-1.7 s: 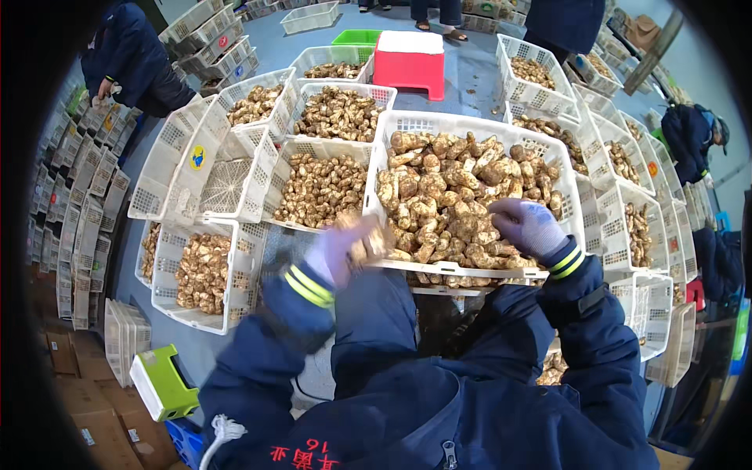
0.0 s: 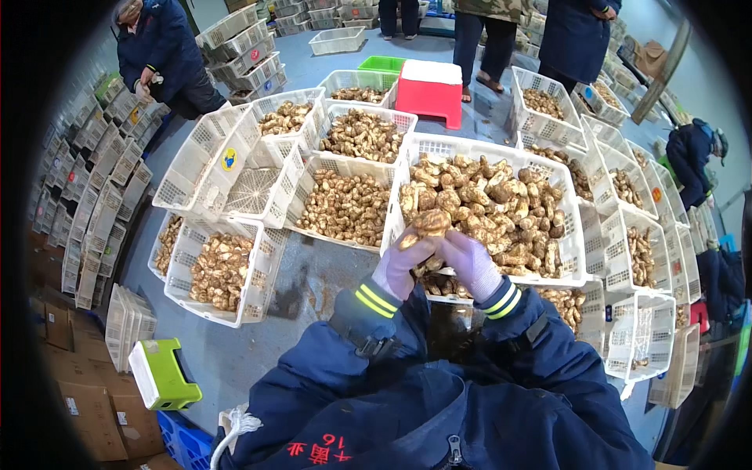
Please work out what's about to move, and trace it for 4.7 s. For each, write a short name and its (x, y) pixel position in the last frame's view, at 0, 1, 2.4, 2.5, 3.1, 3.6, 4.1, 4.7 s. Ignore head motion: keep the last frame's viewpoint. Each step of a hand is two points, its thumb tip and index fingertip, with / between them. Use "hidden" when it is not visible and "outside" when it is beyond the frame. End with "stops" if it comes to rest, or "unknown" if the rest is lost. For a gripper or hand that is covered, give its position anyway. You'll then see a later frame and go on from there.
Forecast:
small pale mushroom: (407, 241) (303, 157) (436, 218) (430, 223) (440, 232) (444, 251) (433, 254) (426, 250)
large brown-capped mushroom: (431, 222) (314, 105) hidden hidden hidden hidden hidden hidden
thick brown mushroom: hidden hidden (528, 175) (515, 180) (492, 242) (474, 264) (469, 264) (541, 283)
left hand: (431, 244)/(439, 225) (313, 144)/(318, 140) (443, 230)/(446, 213) (445, 233)/(445, 215) (460, 240)/(471, 214) (466, 265)/(469, 241) (460, 262)/(457, 243) (439, 229)/(452, 220)
right hand: (440, 255)/(434, 247) (487, 260)/(491, 256) (529, 198)/(523, 181) (521, 197)/(512, 178) (499, 257)/(490, 248) (481, 282)/(468, 288) (490, 277)/(493, 256) (557, 291)/(542, 274)

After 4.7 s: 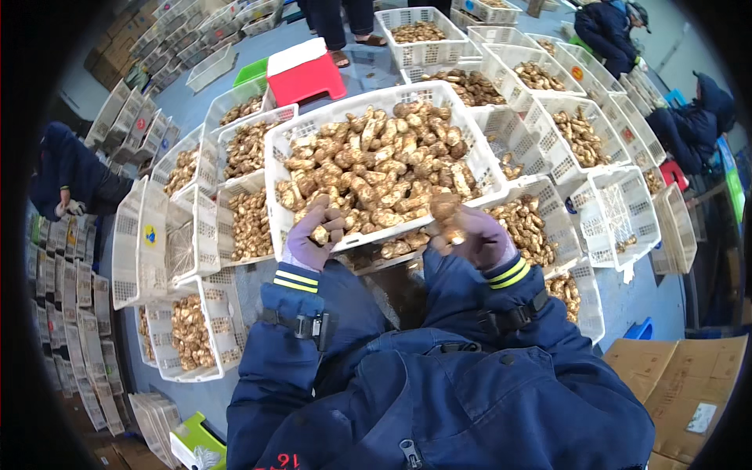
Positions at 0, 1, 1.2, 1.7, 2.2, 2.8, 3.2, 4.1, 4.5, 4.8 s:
small pale mushroom: (320, 235) (321, 209) (322, 210) (323, 207) (328, 203) (346, 207) (331, 199) (363, 201) (328, 211) (314, 211)
long-stemmed brown-capped mushroom: hidden hidden hidden (366, 156) (349, 202) (355, 186) (362, 187) (377, 189) (346, 188) (329, 187)
left hand: (322, 210)/(334, 194) (345, 209)/(349, 194) (340, 205)/(347, 194) (343, 202)/(348, 191) (357, 219)/(357, 203) (354, 207)/(336, 177) (347, 198)/(353, 194) (372, 204)/(364, 198) (339, 211)/(332, 193) (327, 212)/(322, 199)
right hand: (469, 218)/(445, 207) (386, 144)/(371, 130) (387, 153)/(384, 144) (372, 163)/(370, 155) (355, 201)/(360, 191) (353, 197)/(357, 198) (374, 181)/(368, 182) (387, 175)/(379, 182) (338, 199)/(346, 177) (335, 200)/(334, 177)

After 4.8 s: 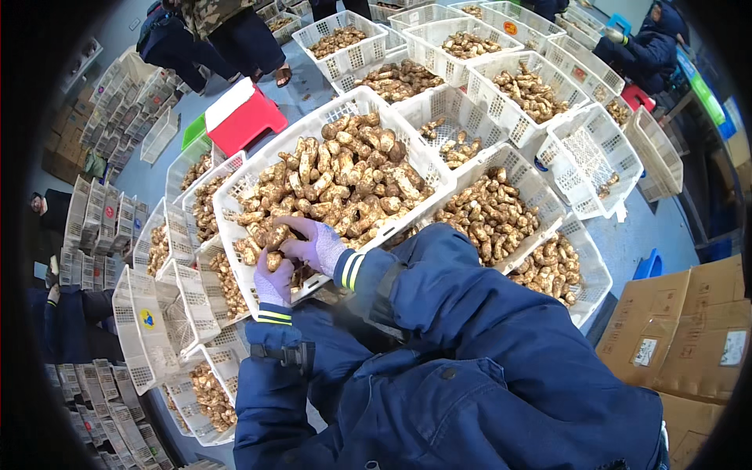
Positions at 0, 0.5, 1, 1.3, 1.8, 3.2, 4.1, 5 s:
small pale mushroom: (274, 261) (269, 263) (274, 252) (270, 254) (275, 245) (267, 259) (278, 256) (300, 269)
long-stemmed brown-capped mushroom: (277, 235) (284, 235) (300, 234) (300, 238) (310, 234) (271, 245) hidden hidden
brown-capped mushroom with pale stem: hidden hidden hidden hidden hidden (318, 172) (292, 222) (274, 230)
left hand: (286, 258)/(278, 247) (282, 259)/(275, 245) (282, 240)/(273, 230) (283, 241)/(278, 229) (265, 244)/(272, 231) (234, 255)/(257, 229) (280, 244)/(275, 225) (285, 243)/(296, 231)
right hand: (283, 249)/(276, 226) (287, 240)/(295, 221) (300, 226)/(304, 228) (303, 228)/(299, 227) (305, 225)/(307, 211) (325, 179)/(317, 175) (288, 210)/(288, 207) (285, 235)/(283, 232)

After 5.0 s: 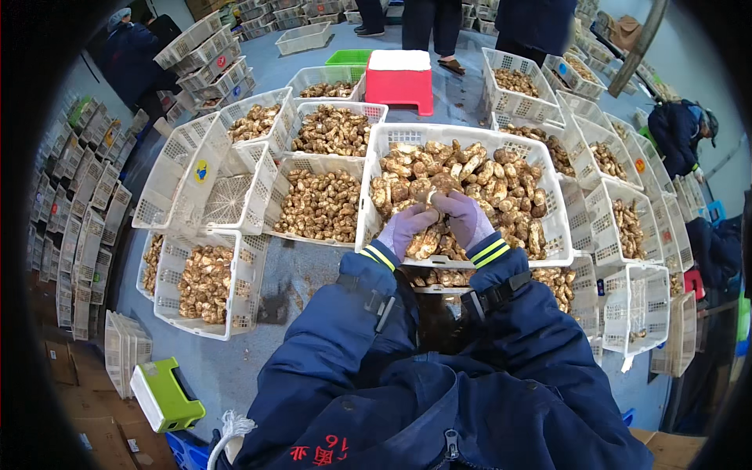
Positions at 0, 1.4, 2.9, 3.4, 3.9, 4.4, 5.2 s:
brown-capped mushroom with pale stem: (428, 196) (457, 209) (420, 195) (438, 198) (446, 197) (443, 190) (489, 209)
left hand: (433, 214)/(440, 211) (438, 211)/(444, 201) (427, 219)/(424, 207) (440, 218)/(432, 213) (435, 214)/(436, 217) (436, 216)/(437, 205) (232, 72)/(230, 30)
right hand: (439, 208)/(434, 203) (461, 204)/(462, 215) (421, 213)/(432, 207) (438, 194)/(432, 193) (454, 183)/(444, 187) (439, 193)/(438, 189) (483, 221)/(489, 219)

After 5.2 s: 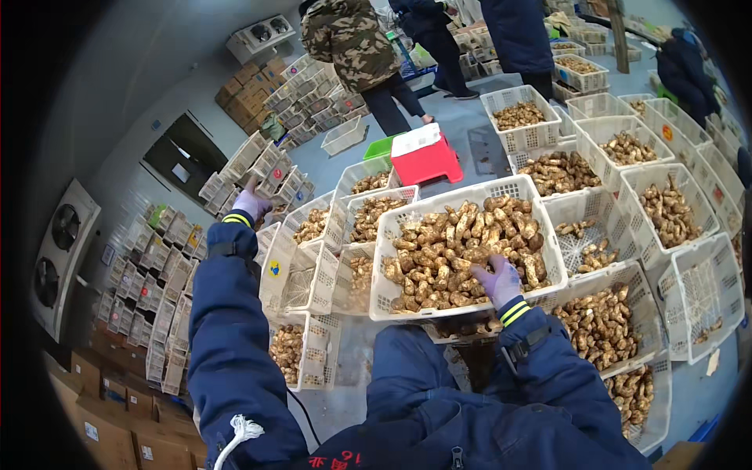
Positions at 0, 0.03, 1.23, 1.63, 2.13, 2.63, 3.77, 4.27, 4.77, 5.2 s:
small pale mushroom: hidden hidden hidden hidden (419, 307) (417, 307) (428, 308) (419, 301) (353, 341) (406, 347)
brown-capped mushroom with pale stem: (479, 257) (481, 257) (479, 258) (488, 255) (446, 262) (431, 274) (437, 271) (418, 265) (345, 308) (413, 298)
left hand: (266, 204)/(256, 174) (267, 201)/(258, 171) (283, 196)/(281, 170) (279, 210)/(274, 183) (435, 282)/(443, 276) (426, 281)/(442, 284) (439, 285)/(449, 285) (417, 277)/(427, 276) (353, 316)/(361, 309) (418, 324)/(424, 316)
right hand: (474, 270)/(486, 266) (474, 269)/(486, 266) (472, 270)/(485, 263) (481, 266)/(493, 258) (450, 252)/(442, 253) (447, 262)/(452, 245) (442, 272)/(444, 279) (467, 285)/(473, 274) (461, 281)/(468, 270) (414, 281)/(410, 272)

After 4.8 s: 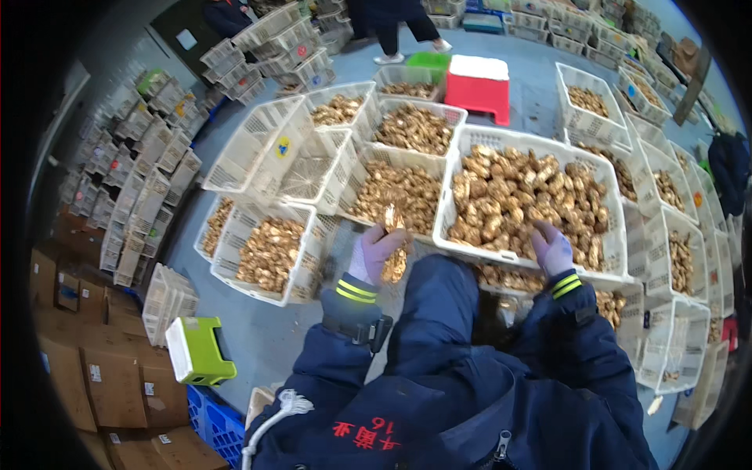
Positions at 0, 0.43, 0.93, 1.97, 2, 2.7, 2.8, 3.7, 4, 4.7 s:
small pale mushroom: (394, 266) (465, 289) (473, 283) (370, 252) (379, 251) (469, 231) (469, 227) (485, 221) (500, 231) hidden
brown-capped mushroom with pale stem: (394, 221) (496, 236) (498, 234) (384, 250) (393, 248) (477, 239) (474, 237) (495, 240) (510, 241) hidden
stout dark-capped mushroom: hidden hidden hidden (536, 228) (531, 226) (501, 223) (523, 218) (534, 242) (541, 242) (639, 266)
left hand: (405, 234)/(411, 227) (490, 266)/(491, 259) (499, 251)/(506, 251) (353, 218)/(379, 214) (360, 214)/(389, 211) (496, 255)/(497, 239) (487, 243)/(484, 230) (481, 233)/(491, 233) (502, 246)/(499, 223) (547, 278)/(549, 271)
right hand: (531, 233)/(534, 223) (516, 219)/(504, 206) (522, 217)/(513, 199) (535, 239)/(537, 224) (525, 239)/(528, 221) (513, 244)/(511, 231) (527, 241)/(520, 225) (544, 241)/(531, 234) (549, 247)/(538, 234) (648, 274)/(639, 265)

